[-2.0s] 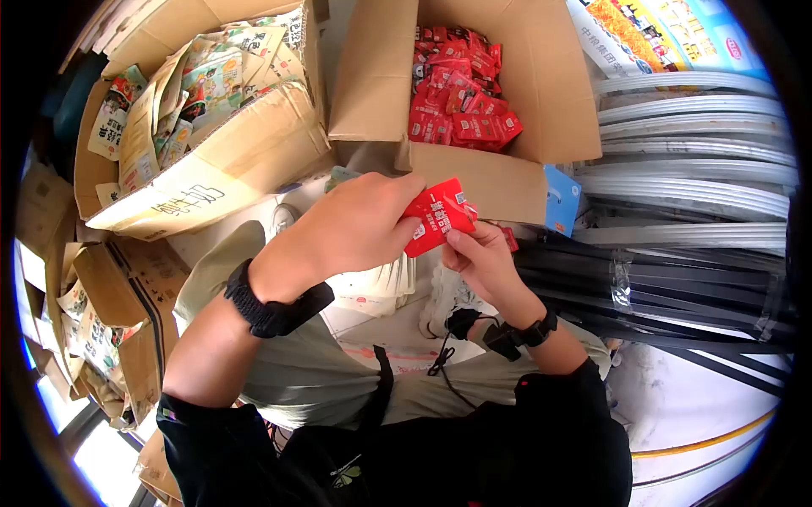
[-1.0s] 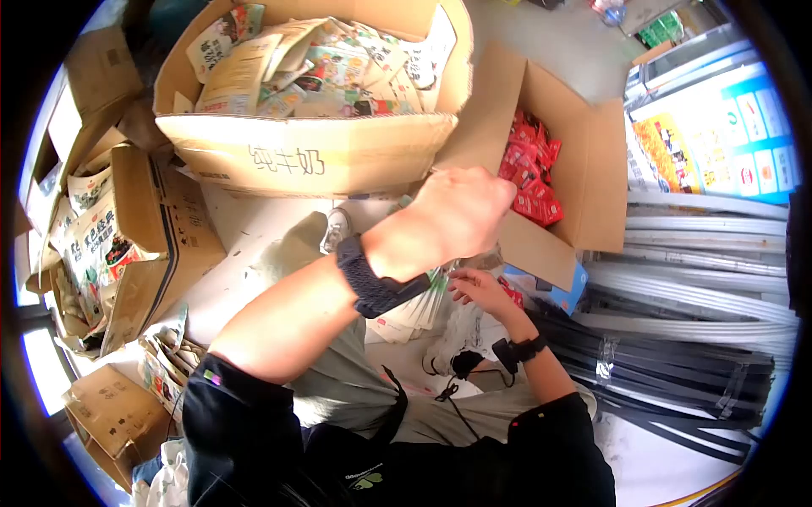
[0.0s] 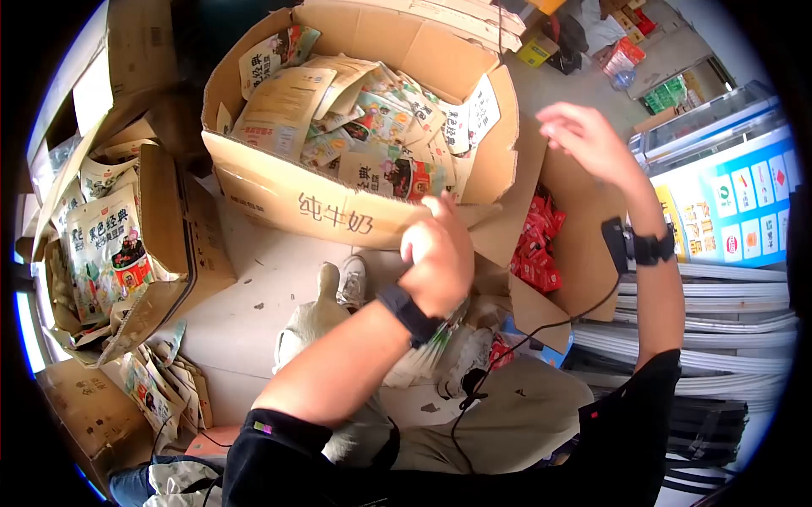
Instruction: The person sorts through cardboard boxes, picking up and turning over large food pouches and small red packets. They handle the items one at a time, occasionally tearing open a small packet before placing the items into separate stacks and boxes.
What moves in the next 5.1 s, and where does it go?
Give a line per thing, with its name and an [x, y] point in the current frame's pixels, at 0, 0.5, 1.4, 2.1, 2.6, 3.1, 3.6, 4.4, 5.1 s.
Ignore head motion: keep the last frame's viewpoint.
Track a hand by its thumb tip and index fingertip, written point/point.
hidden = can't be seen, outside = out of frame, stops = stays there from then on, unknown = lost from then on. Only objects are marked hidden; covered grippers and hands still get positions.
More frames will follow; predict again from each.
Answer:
large printed food pouch: [387, 177] [386, 185] [523, 87] [565, 298] [542, 288] [552, 285] [570, 289] [560, 293] [566, 298]
left hand: [441, 240]/[440, 198] [433, 270]/[428, 224] [459, 230]/[437, 200] [562, 272]/[550, 271] [545, 273]/[529, 272] [550, 266]/[547, 261] [573, 269]/[559, 263] [558, 273]/[545, 269] [560, 278]/[546, 275]
right hand: [548, 128]/[537, 119] [390, 140]/[383, 135] [581, 103]/[566, 84] [618, 280]/[604, 295] [571, 292]/[570, 291] [690, 297]/[688, 285] outside [445, 459]/[440, 456] [444, 457]/[440, 457]

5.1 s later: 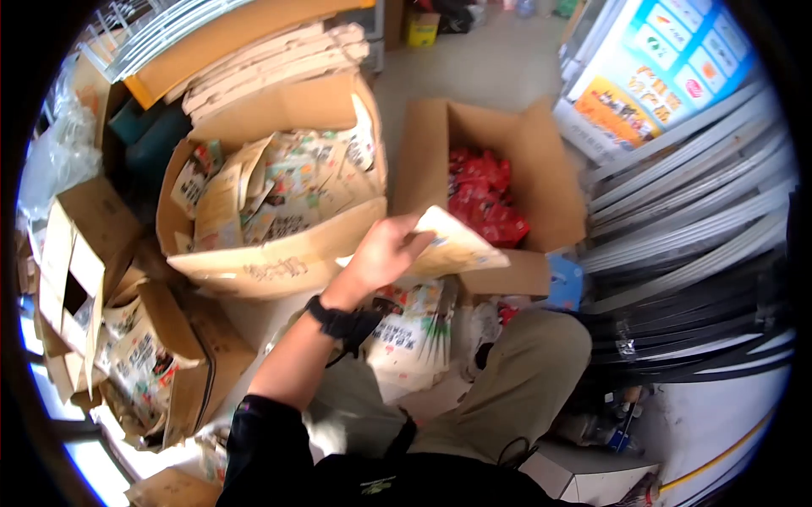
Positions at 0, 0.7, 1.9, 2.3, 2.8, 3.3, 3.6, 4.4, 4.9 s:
left hand: [430, 234]/[419, 237] [432, 232]/[425, 235] [438, 239]/[432, 240] [445, 226]/[437, 231] [447, 233]/[447, 230] [445, 229]/[439, 228] [444, 238]/[438, 238] [451, 237]/[444, 237] [444, 245]/[444, 238]
right hand: [479, 439]/[479, 441] [522, 460]/[528, 459] [454, 236]/[457, 232] [465, 217]/[468, 217] [456, 215]/[459, 218] [452, 213]/[457, 220] [448, 222]/[454, 227] [455, 218]/[460, 217] [467, 219]/[473, 219]

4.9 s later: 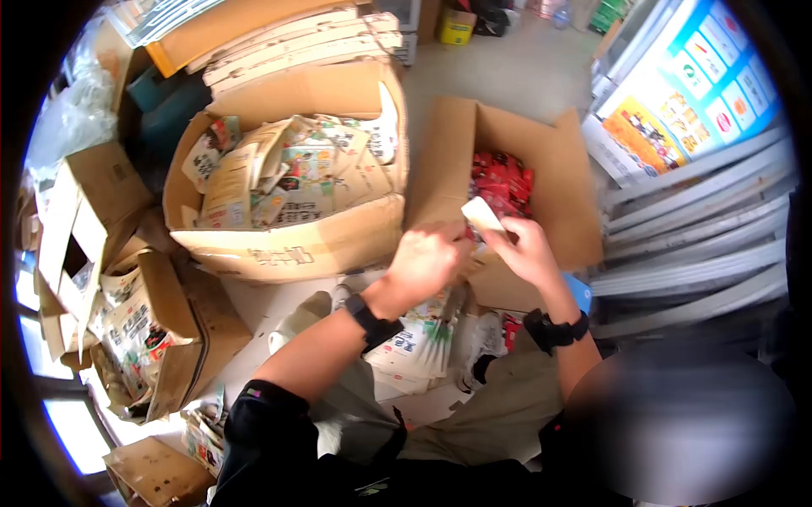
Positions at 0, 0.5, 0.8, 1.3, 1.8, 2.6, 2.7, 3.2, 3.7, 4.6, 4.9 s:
large printed food pouch: [467, 257] [473, 255] [476, 266] [473, 244] [529, 238] [522, 207] [516, 216] [480, 244] [432, 220] [382, 329] [405, 330]
left hand: [460, 254]/[462, 248] [463, 265]/[471, 255] [461, 265]/[477, 255] [467, 219]/[465, 224] [468, 182]/[481, 191] [465, 167]/[484, 182] [469, 184]/[477, 188] [437, 213]/[432, 195] [435, 223]/[436, 197] [362, 245]/[357, 226] [356, 246]/[352, 232]
right hand: [488, 230]/[493, 230] [504, 217]/[508, 220] [563, 207]/[561, 212] [554, 203]/[524, 205] [559, 226]/[546, 224] [569, 201]/[552, 192] [561, 216]/[546, 203] [536, 206]/[529, 204] [448, 245]/[444, 199] [426, 321]/[428, 317] [434, 309]/[438, 297]

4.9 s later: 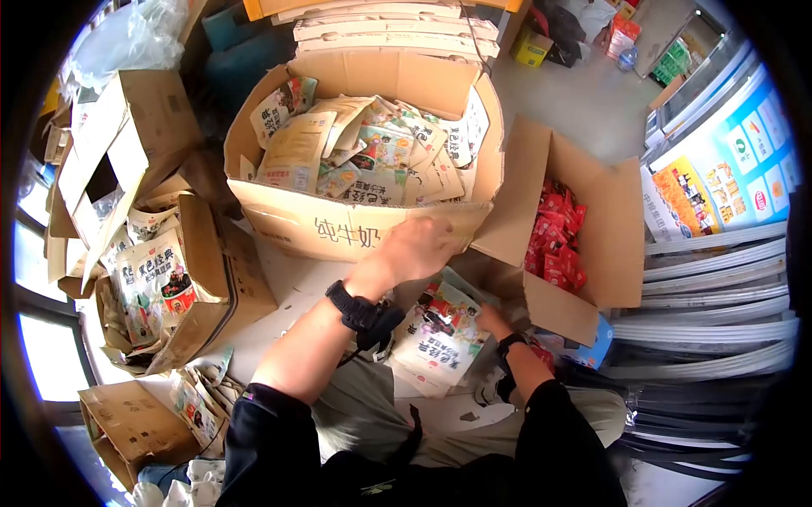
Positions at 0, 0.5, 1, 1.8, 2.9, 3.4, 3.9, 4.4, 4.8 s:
large printed food pouch: [382, 156] [382, 156] [382, 156] [382, 156] [382, 156] [385, 154] [388, 148] [603, 170] [591, 305]
left hand: [452, 244]/[445, 229] [433, 247]/[416, 196] [432, 256]/[412, 224] [438, 226]/[412, 222] [424, 237]/[418, 234] [421, 252]/[412, 219] [424, 239]/[415, 219] [441, 212]/[431, 211] [542, 257]/[537, 222]
right hand: [473, 319]/[478, 308] [479, 284]/[471, 272] [429, 60]/[425, 57] [703, 187]/[702, 182] [391, 98]/[390, 95] [403, 137]/[396, 121] [407, 113]/[417, 114] [680, 149]/[672, 162] [638, 303]/[636, 314]

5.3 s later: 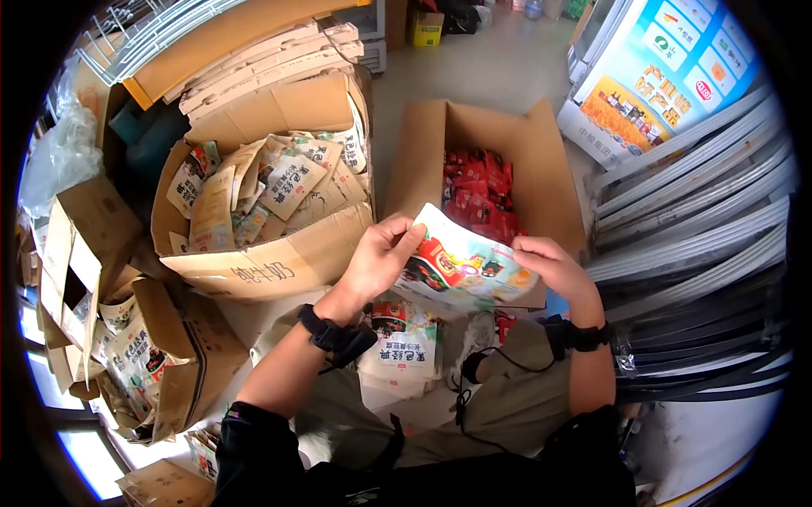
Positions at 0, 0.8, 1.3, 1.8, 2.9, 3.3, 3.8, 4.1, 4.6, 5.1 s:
large printed food pouch: [464, 266] [427, 279] [421, 284] [408, 266] [421, 275] [421, 271] [423, 270] [412, 250] [456, 228] [500, 210]
left hand: [423, 230]/[427, 238] [428, 259]/[421, 259] [424, 259]/[420, 258] [411, 259]/[406, 258] [407, 279]/[414, 270] [400, 283]/[414, 271] [403, 267]/[414, 254] [406, 216]/[404, 220] [434, 178]/[453, 175] [455, 178]/[473, 192]
right hand: [514, 252]/[522, 263] [431, 246]/[439, 247] [426, 238]/[436, 245] [417, 240]/[427, 244] [447, 228]/[455, 232] [459, 228]/[466, 231] [500, 207]/[502, 210] [500, 193]/[485, 191] [483, 210]/[473, 198] [530, 211]/[516, 209]

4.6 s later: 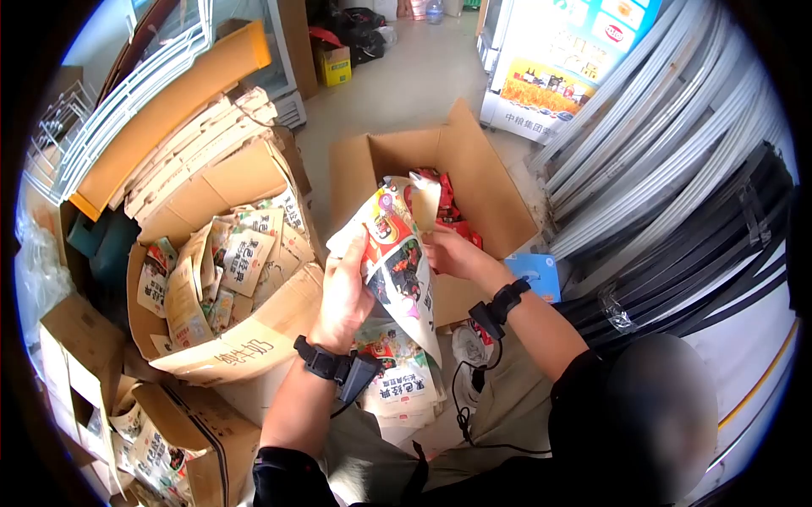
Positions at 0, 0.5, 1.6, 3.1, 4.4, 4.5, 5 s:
large printed food pouch: [396, 264] [437, 230] [398, 252] [379, 393] [275, 381] stops
left hand: [357, 226]/[375, 216] [382, 215]/[404, 222] [364, 249]/[361, 228] [275, 291]/[272, 279] [286, 341]/[265, 320] [281, 342]/[261, 322] [286, 332]/[269, 319]
right hand: [420, 235]/[408, 227] [470, 218]/[456, 221] [456, 217]/[449, 193] [395, 345]/[395, 346] [222, 288]/[222, 280] [227, 298]/[231, 288] [217, 288]/[221, 290]

